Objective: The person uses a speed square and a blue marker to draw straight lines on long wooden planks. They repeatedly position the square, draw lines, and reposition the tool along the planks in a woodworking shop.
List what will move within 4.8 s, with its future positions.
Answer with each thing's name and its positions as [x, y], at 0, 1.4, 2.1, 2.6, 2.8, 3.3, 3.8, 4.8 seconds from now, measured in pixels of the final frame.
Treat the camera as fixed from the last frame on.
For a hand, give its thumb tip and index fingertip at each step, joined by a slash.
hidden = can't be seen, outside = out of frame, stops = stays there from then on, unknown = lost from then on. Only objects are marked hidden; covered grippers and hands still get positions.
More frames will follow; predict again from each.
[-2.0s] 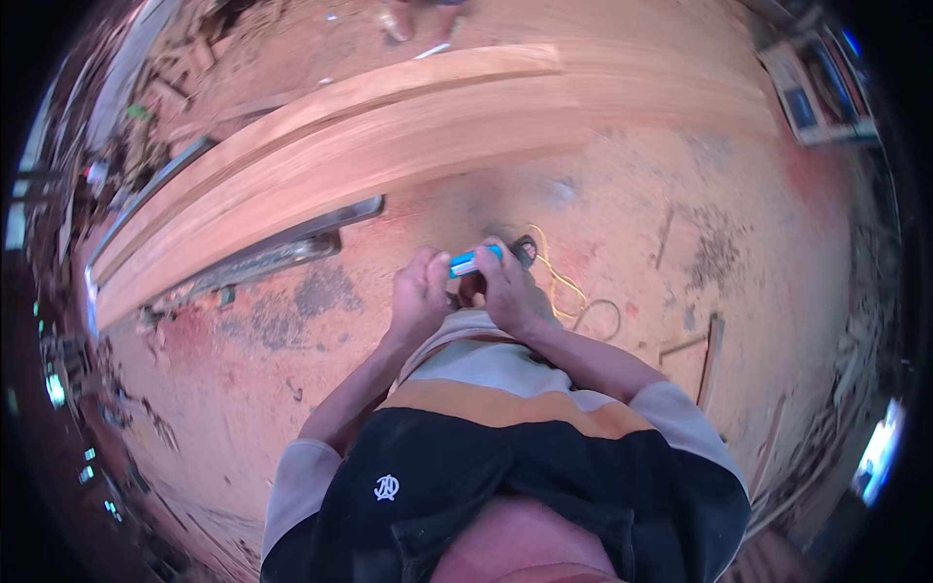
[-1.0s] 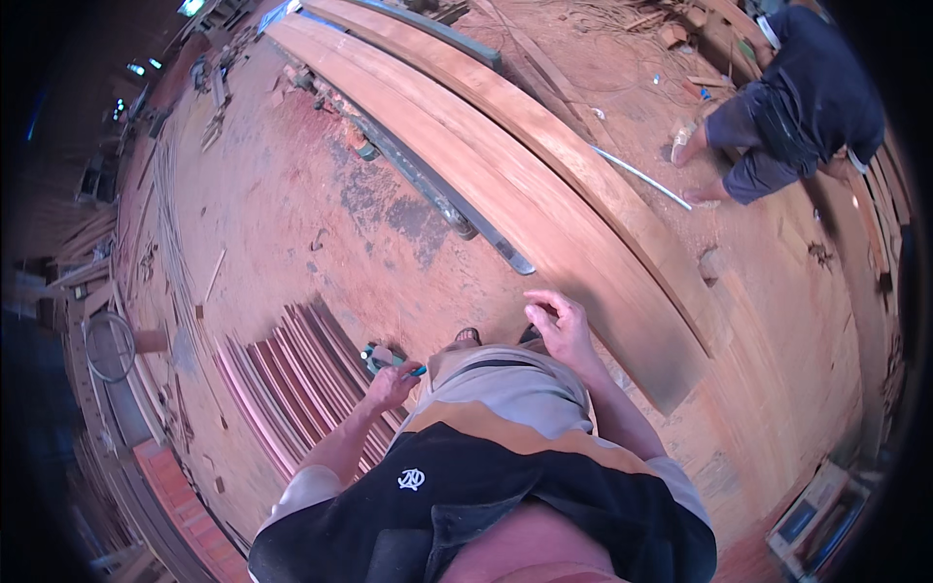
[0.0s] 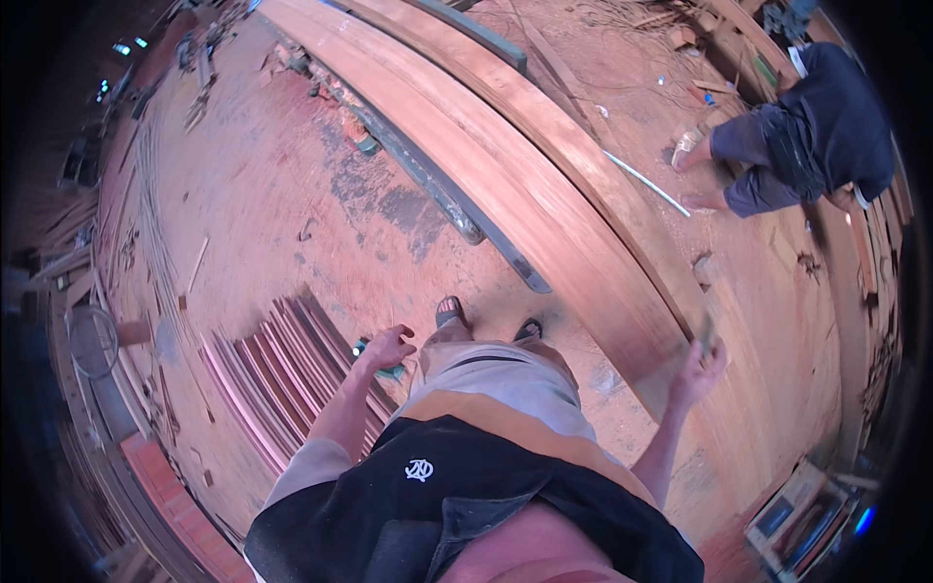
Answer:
long wooden plank: [488, 189] [424, 157] [427, 167] [527, 227] [540, 197] [465, 110] [492, 66] [492, 66]
left hand: [414, 347]/[408, 335] [372, 114]/[391, 111] [376, 120]/[398, 117] [396, 83]/[411, 90] [434, 85]/[405, 83] [464, 107]/[428, 101] [320, 292]/[321, 298] [260, 222]/[268, 229]
right hand: [698, 344]/[716, 339] [697, 455]/[676, 450] [683, 465]/[669, 458] [714, 456]/[700, 449] [737, 422]/[725, 415] [615, 217]/[637, 179] [323, 120]/[324, 93] [319, 9]/outside

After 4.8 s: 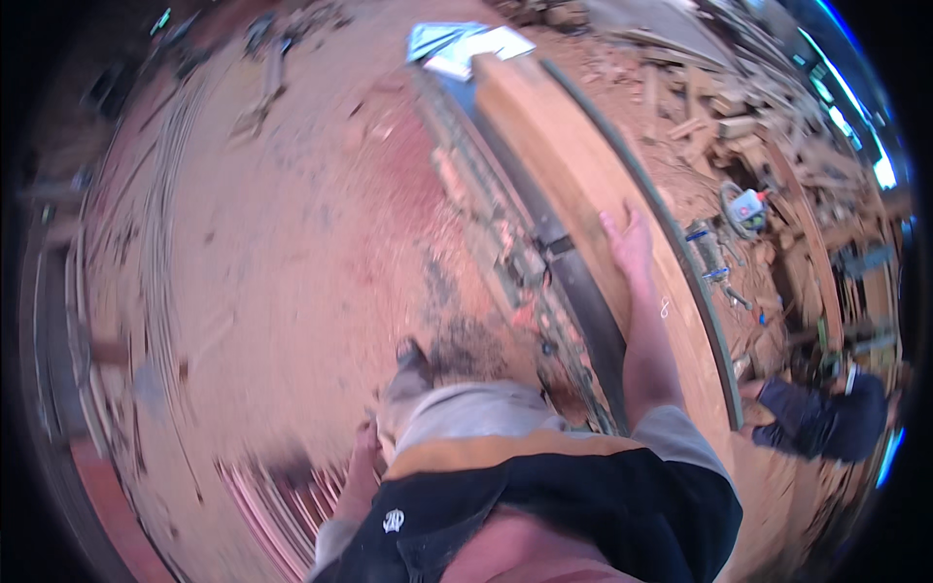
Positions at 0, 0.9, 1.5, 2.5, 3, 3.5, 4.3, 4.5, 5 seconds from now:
long wooden plank: [634, 270] [612, 223] [562, 158] stops
metal speed square: hidden [456, 42] [451, 64] [505, 64] [528, 83] [530, 91] [550, 92] stops
left hand: [376, 420]/[378, 421] [422, 108]/[420, 114] [444, 54]/[435, 57] [468, 94]/[466, 100] [487, 98]/[482, 111] [485, 107]/[482, 121] [494, 121]/[492, 133] stops
right hand: [601, 216]/[625, 201] [617, 227]/[635, 231] [621, 211]/[651, 222] [527, 83]/[541, 96] [628, 55]/[644, 52] unknown

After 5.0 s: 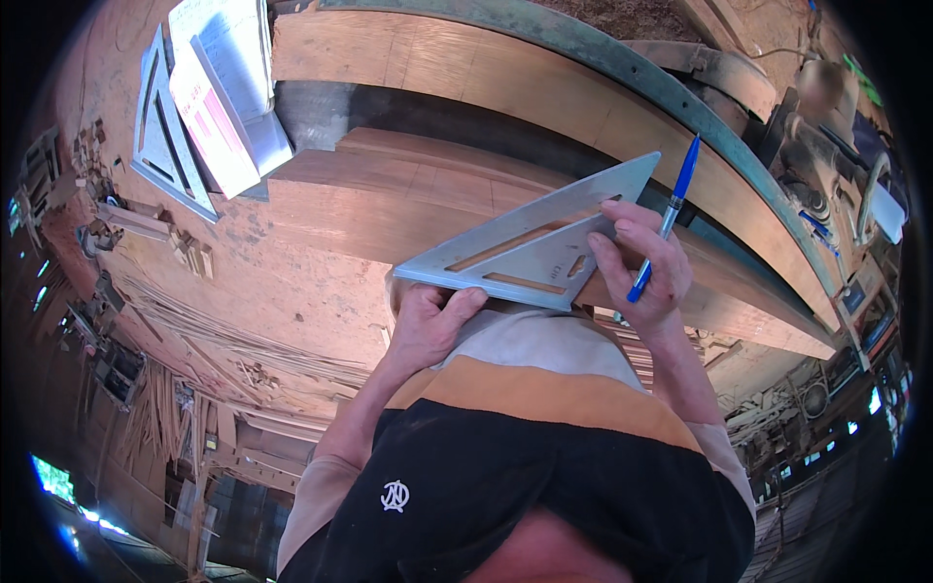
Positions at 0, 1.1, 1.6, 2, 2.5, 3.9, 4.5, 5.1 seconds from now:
metal speed square: [536, 245] [517, 259] [534, 255] [530, 234] [524, 236] [672, 265] [655, 275] [659, 279]
blue marker pen: [665, 222] [537, 258] [431, 244] [550, 210] [542, 194] [744, 302] [747, 306] [770, 318]
left hand: [481, 292]/[485, 277] [482, 284]/[489, 270] [489, 274]/[497, 268] [487, 267]/[499, 255] [486, 265]/[494, 268] [631, 303]/[631, 298] [605, 315]/[607, 302] [613, 317]/[611, 299]
right hand: [594, 237]/[619, 220] [513, 283]/[504, 241] [417, 264]/[412, 253] [499, 225]/[504, 215] [514, 215]/[518, 196] [703, 322]/[732, 302] [703, 329]/[731, 306] [732, 342]/[753, 316]

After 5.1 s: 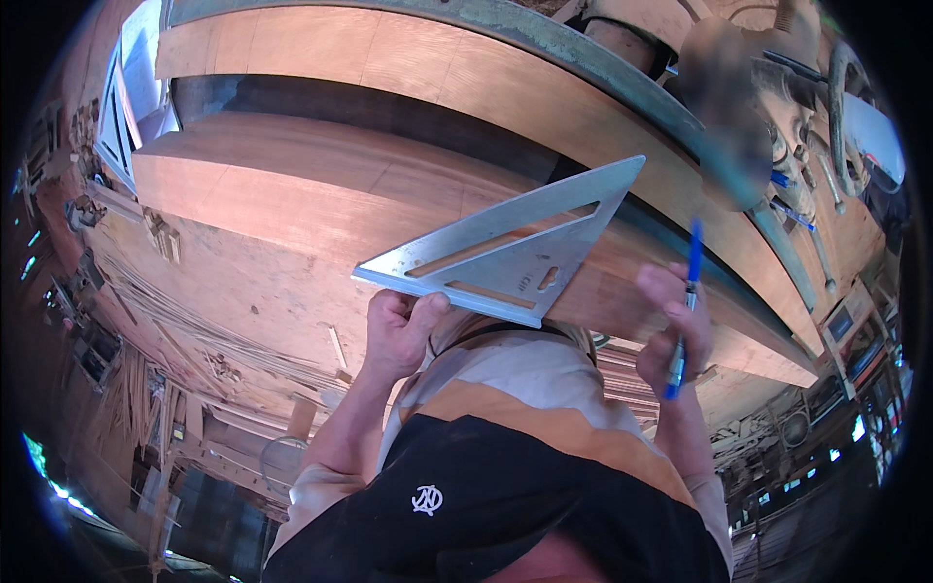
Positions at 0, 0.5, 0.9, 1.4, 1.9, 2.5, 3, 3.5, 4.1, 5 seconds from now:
metal speed square: [518, 255] [494, 260] [492, 261] [401, 278] [314, 240] [315, 191] [317, 190] [321, 189] [322, 190] [524, 246]
blue marker pen: [685, 309] [482, 214] [510, 213] [686, 267] [488, 305] [459, 296] [464, 297] [440, 269] [450, 300] [699, 371]
left hand: [440, 298]/[449, 279] [450, 293]/[463, 276] [452, 287]/[465, 271] [335, 297]/[341, 272] [346, 298]/[365, 281] [360, 283]/[373, 263] [370, 282]/[377, 269] [368, 278]/[375, 265] [369, 270]/[378, 262] [528, 304]/[561, 310]
right hand: [615, 344]/[650, 304] [445, 234]/[438, 225] [466, 230]/[463, 220] [665, 255]/[654, 223] [468, 322]/[457, 304] [456, 316]/[444, 309] [461, 318]/[449, 312] [413, 279]/[404, 242] [411, 282]/[401, 265] [671, 365]/[692, 361]

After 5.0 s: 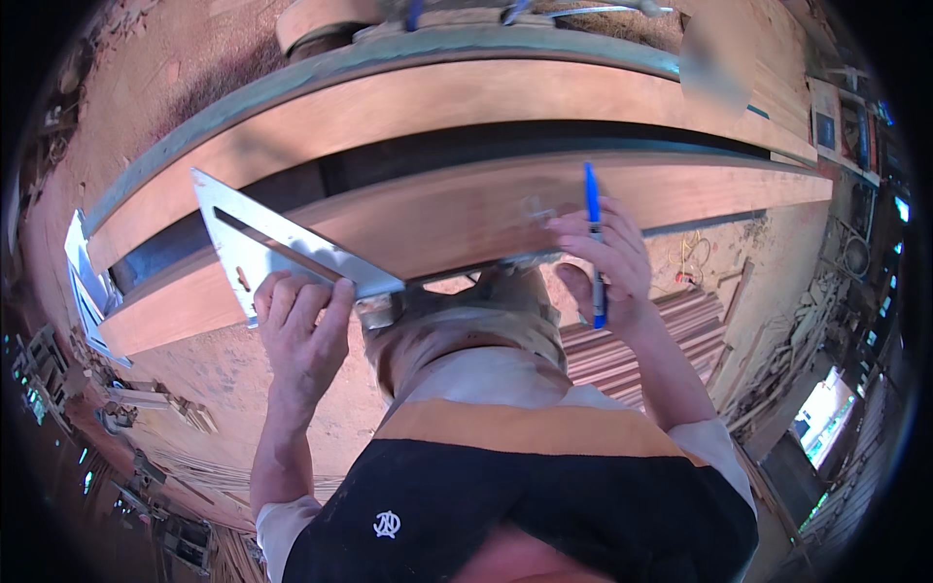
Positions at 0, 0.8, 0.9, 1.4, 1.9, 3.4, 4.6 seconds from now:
metal speed square: [277, 251] [584, 182] [599, 180] [646, 173] [648, 174] [654, 172] [675, 172]
blue marker pen: [595, 245] [699, 210] [712, 212] [734, 220] [736, 216] [744, 199] [801, 201]
left hand: [340, 297]/[351, 282] [638, 241]/[651, 221] [652, 239]/[664, 220] [698, 231]/[706, 213] [702, 231]/[708, 214] [701, 223]/[708, 214] [684, 219]/[701, 209]
right hand: [556, 264]/[565, 239] [684, 234]/[697, 215] [696, 236]/[707, 215] [706, 234]/[723, 215] [717, 229]/[725, 215] [727, 200]/[729, 183] [790, 197]/[784, 181]

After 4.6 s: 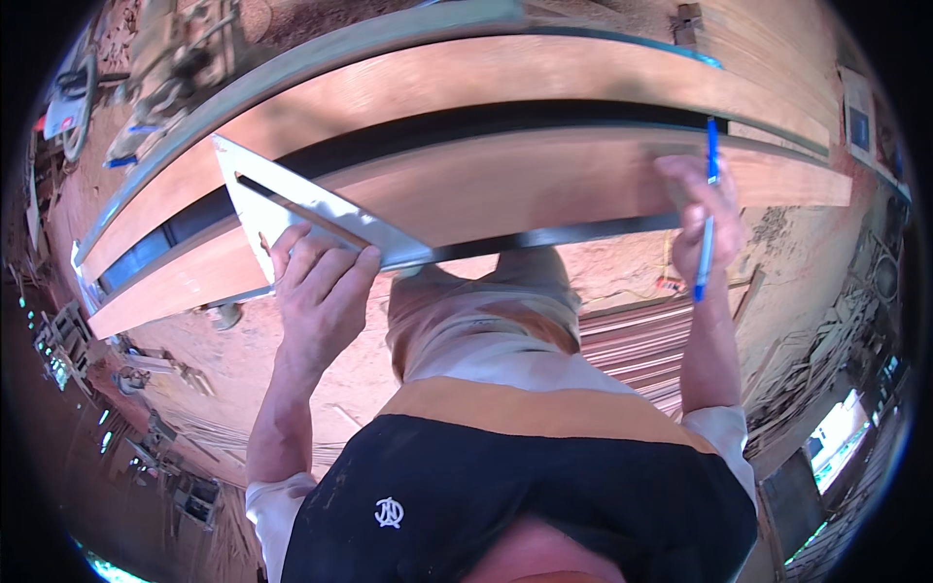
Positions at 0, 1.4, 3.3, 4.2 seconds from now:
metal speed square: [299, 219] [498, 174] [527, 249] [507, 190]
blue marker pen: [707, 211] [672, 226] [714, 186] [636, 176]
left hand: [367, 266]/[376, 253] [584, 243]/[598, 226] [446, 307]/[441, 284] [442, 255]/[439, 244]
right hand: [672, 203]/[666, 169] [647, 247]/[638, 227] [693, 185]/[667, 144] [596, 182]/[583, 157]

